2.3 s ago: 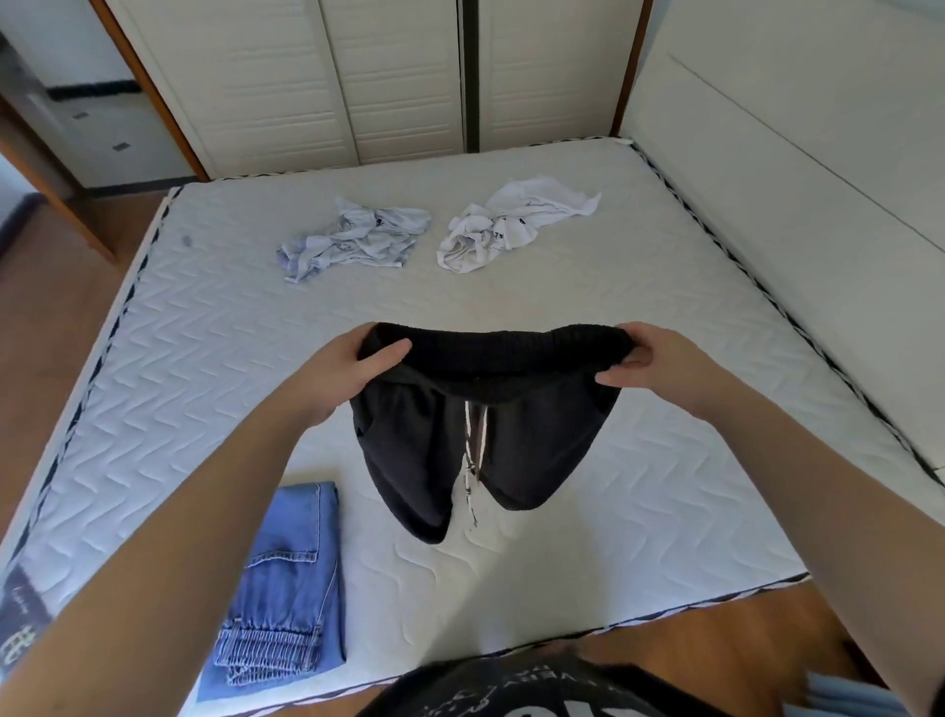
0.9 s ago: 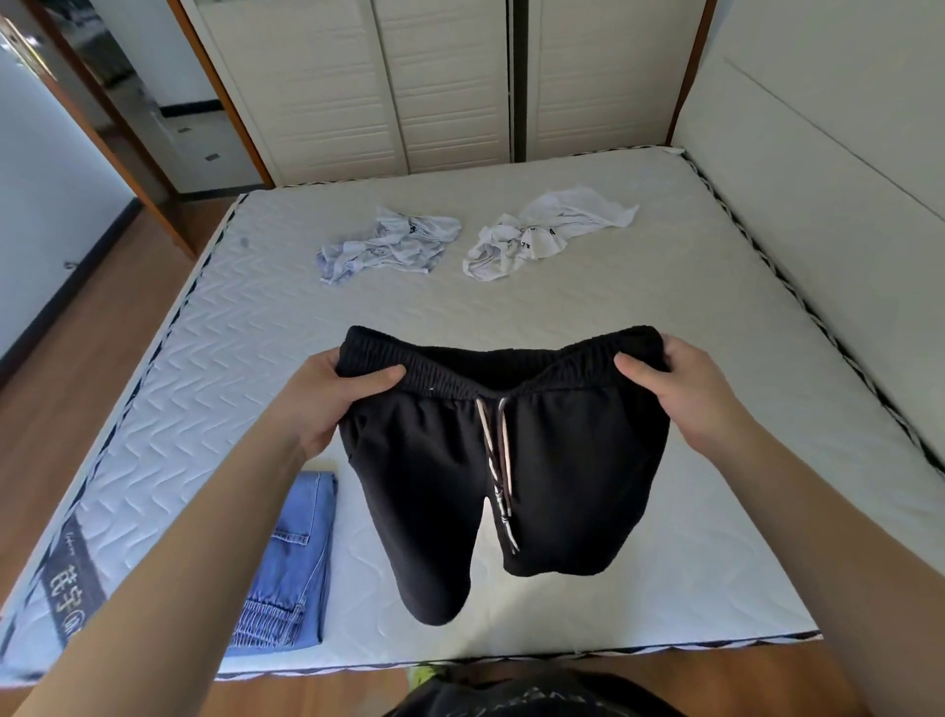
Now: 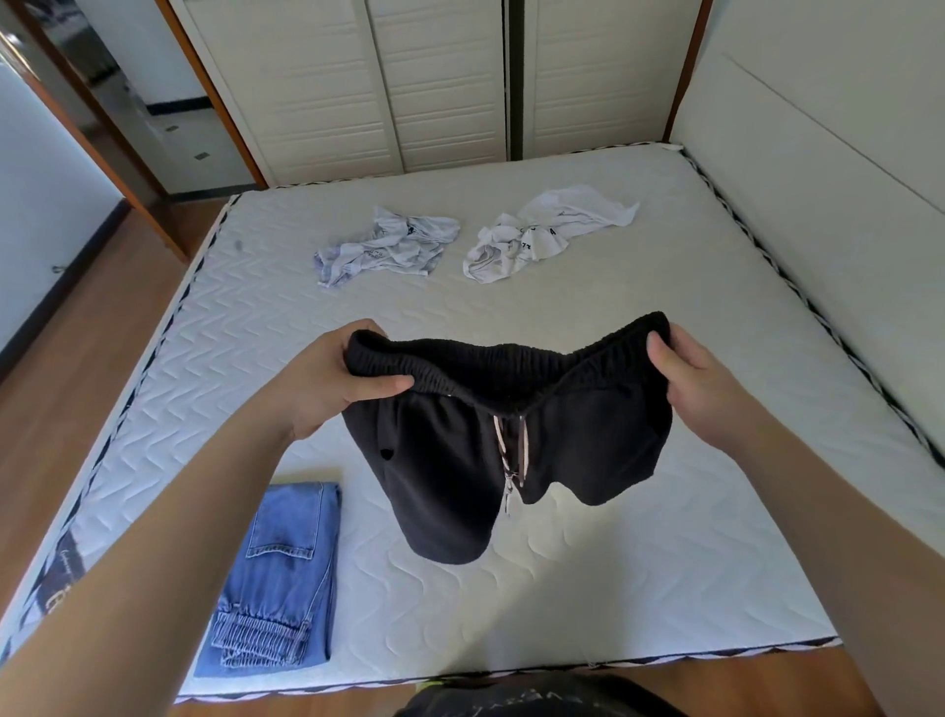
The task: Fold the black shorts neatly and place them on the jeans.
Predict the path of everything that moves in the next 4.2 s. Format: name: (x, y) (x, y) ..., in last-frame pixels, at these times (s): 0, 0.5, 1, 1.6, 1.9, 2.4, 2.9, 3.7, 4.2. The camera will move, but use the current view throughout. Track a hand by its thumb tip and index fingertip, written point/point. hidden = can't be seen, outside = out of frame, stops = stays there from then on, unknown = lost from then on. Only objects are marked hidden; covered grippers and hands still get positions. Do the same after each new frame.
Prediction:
black drawstring shorts: (502, 429) (493, 430) (490, 418) (492, 427) (495, 451) (482, 420) (470, 401) (437, 452) (479, 436)
left hand: (411, 386)/(387, 368) (415, 354)/(387, 346) (382, 355)/(385, 347) (356, 338)/(388, 348) (397, 360)/(428, 373) (454, 359)/(464, 355) (484, 397)/(462, 350) (389, 396)/(404, 365) (387, 449)/(416, 366)
right hand: (642, 337)/(623, 335) (588, 401)/(608, 351) (601, 375)/(572, 348) (617, 316)/(581, 345) (585, 343)/(561, 372) (490, 376)/(461, 367) (533, 345)/(463, 354) (485, 392)/(500, 367) (466, 391)/(476, 356)

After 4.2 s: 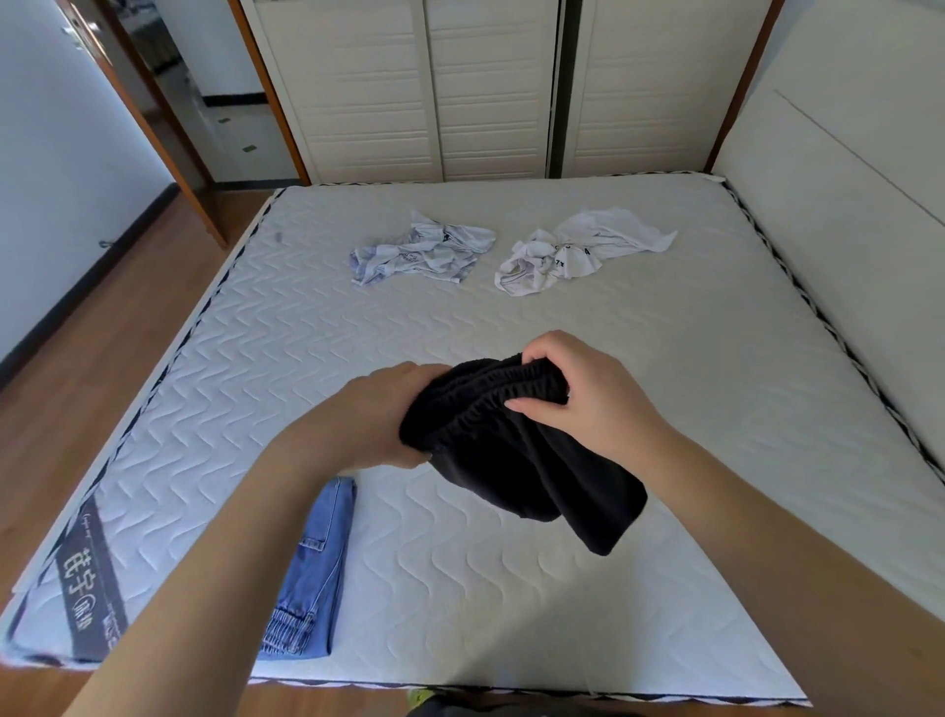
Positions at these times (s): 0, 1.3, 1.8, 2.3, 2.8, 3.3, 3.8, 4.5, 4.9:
black drawstring shorts: (517, 448) (512, 452) (506, 470) (564, 484) (591, 508) (602, 517) (671, 534) (583, 562) (514, 535)
left hand: (423, 451)/(459, 372) (492, 400)/(517, 384) (435, 407)/(452, 375) (406, 450)/(419, 428) (452, 461)/(461, 441) (461, 513)/(476, 484) (556, 550)/(534, 544) (488, 616)/(474, 602) (405, 571)/(394, 567)
right hand: (509, 402)/(522, 368) (623, 460)/(602, 478) (622, 486)/(615, 460) (723, 456)/(720, 447) (752, 484)/(742, 469) (760, 476)/(755, 477) (786, 460)/(777, 458) (629, 463)/(628, 462) (535, 444)/(537, 442)

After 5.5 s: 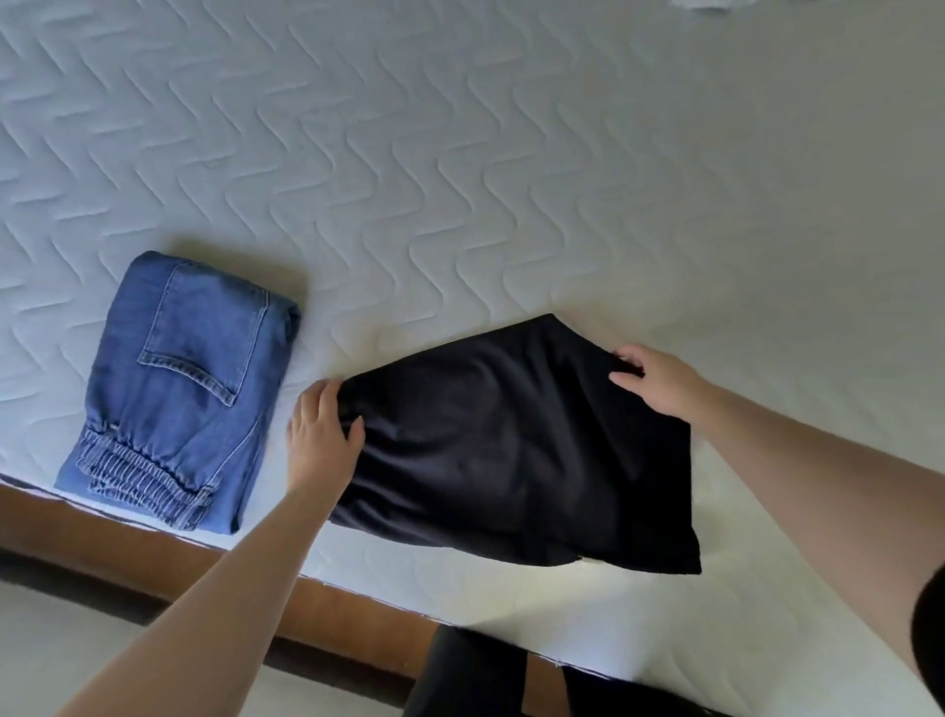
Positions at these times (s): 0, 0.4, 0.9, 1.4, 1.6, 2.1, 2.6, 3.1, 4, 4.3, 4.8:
black drawstring shorts: (520, 451) (543, 461) (546, 460) (554, 446) (549, 442) (552, 438) (543, 444) (546, 442) (539, 442) (537, 437) (539, 450)
left hand: (357, 421)/(334, 380) (546, 382)/(555, 354) (559, 394)/(555, 384) (571, 321)/(563, 317) (568, 309)/(561, 309) (537, 314)/(570, 303) (567, 337)/(569, 326) (567, 338)/(568, 323) (550, 332)/(544, 314) (557, 322)/(534, 303) (539, 359)/(554, 337)
right hand: (611, 375)/(613, 358) (643, 410)/(636, 393) (652, 430)/(660, 404) (690, 367)/(687, 360) (688, 346)/(680, 334) (690, 380)/(683, 364) (638, 410)/(634, 405) (675, 376)/(679, 369) (652, 354)/(662, 335) (664, 340)/(671, 330) (693, 373)/(677, 365)

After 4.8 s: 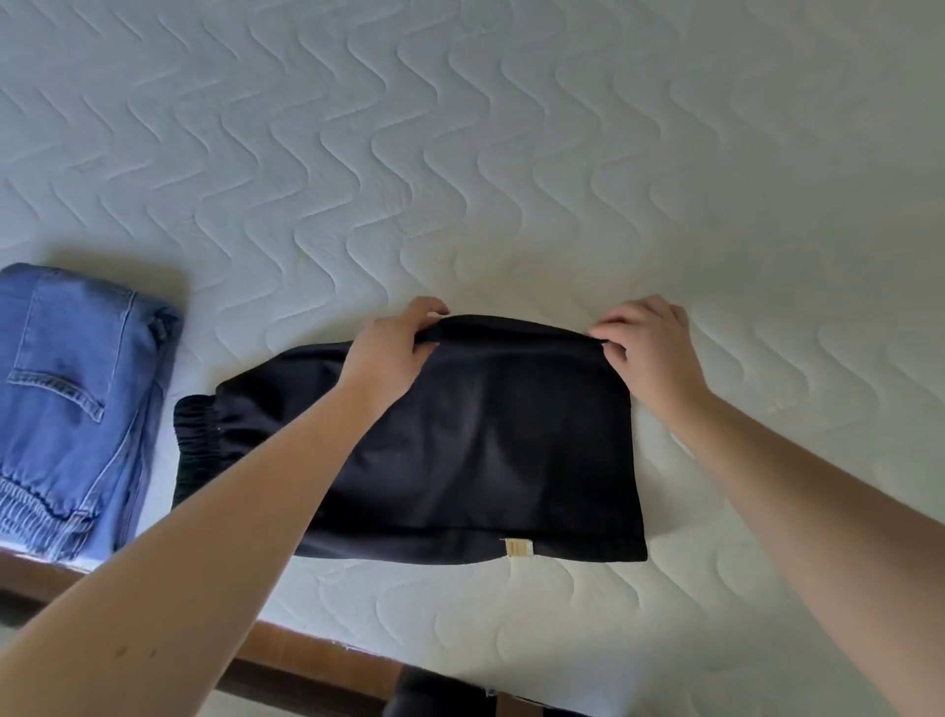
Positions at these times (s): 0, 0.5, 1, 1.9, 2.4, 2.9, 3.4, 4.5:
black drawstring shorts: (436, 448) (422, 468) (424, 472) (423, 463) (473, 459) (473, 464) (418, 458) (377, 455)
left hand: (426, 342)/(442, 315) (429, 455)/(454, 409) (447, 402)/(444, 376) (436, 442)/(435, 392) (516, 459)/(519, 407) (516, 469)/(524, 425) (492, 490)/(500, 441) (349, 407)/(347, 400)
right hand: (615, 341)/(595, 334) (621, 430)/(595, 391) (541, 403)/(535, 367) (595, 382)/(625, 392) (679, 400)/(690, 401) (643, 407)/(652, 397) (491, 385)/(503, 368) (388, 472)/(410, 414)

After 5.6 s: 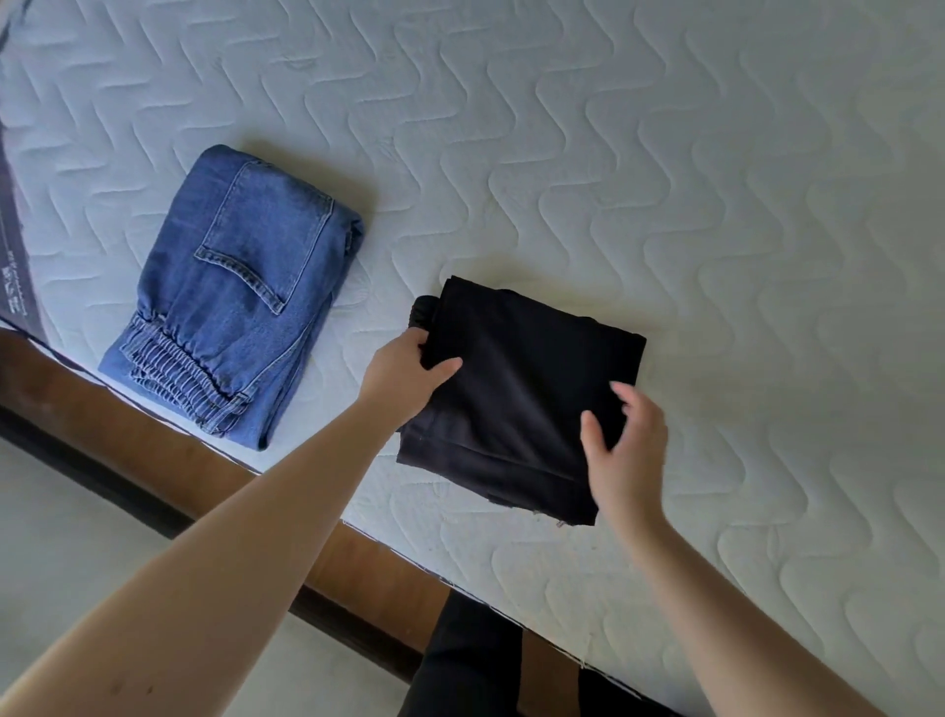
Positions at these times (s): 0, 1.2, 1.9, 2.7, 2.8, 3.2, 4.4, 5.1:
black drawstring shorts: (520, 399) (614, 328) (657, 373) (656, 376) (652, 378) (653, 384) (669, 375) (660, 371)
left hand: (459, 358)/(431, 343) (520, 301)/(524, 266) (514, 402)/(568, 390) (663, 308)/(655, 272) (677, 313)/(668, 277) (728, 335)/(702, 302) (620, 328)/(596, 286) (597, 340)/(517, 333)
right hand: (588, 414)/(611, 388) (710, 332)/(714, 312) (744, 458)/(740, 434) (748, 409)/(768, 400) (756, 435)/(752, 461) (707, 449)/(689, 469) (684, 444)/(684, 444) (782, 421)/(781, 418)

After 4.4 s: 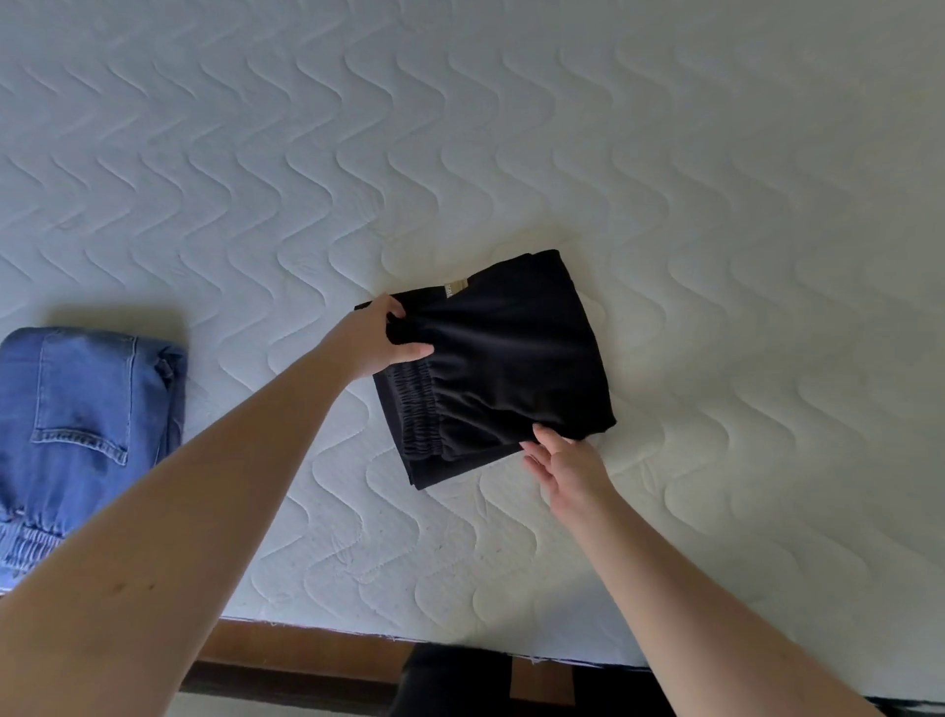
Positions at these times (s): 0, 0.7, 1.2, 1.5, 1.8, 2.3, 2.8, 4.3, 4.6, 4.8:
black drawstring shorts: (495, 370) (485, 370) (488, 371) (480, 390) (400, 491) outside outside outside (50, 491) (54, 490)
left hand: (431, 348)/(404, 316) (417, 367)/(359, 385) (429, 380)/(401, 363) (397, 400)/(377, 374) (249, 518)/(241, 445) outside outside outside outside/(26, 560) outside/(15, 547)
right hand: (531, 426)/(536, 424) (597, 372)/(603, 366) (559, 344)/(579, 336) (566, 357)/(588, 341) (539, 430)/(559, 363) (434, 715)/(407, 578) outside outside (51, 403)/(73, 350) (66, 421)/(99, 366)

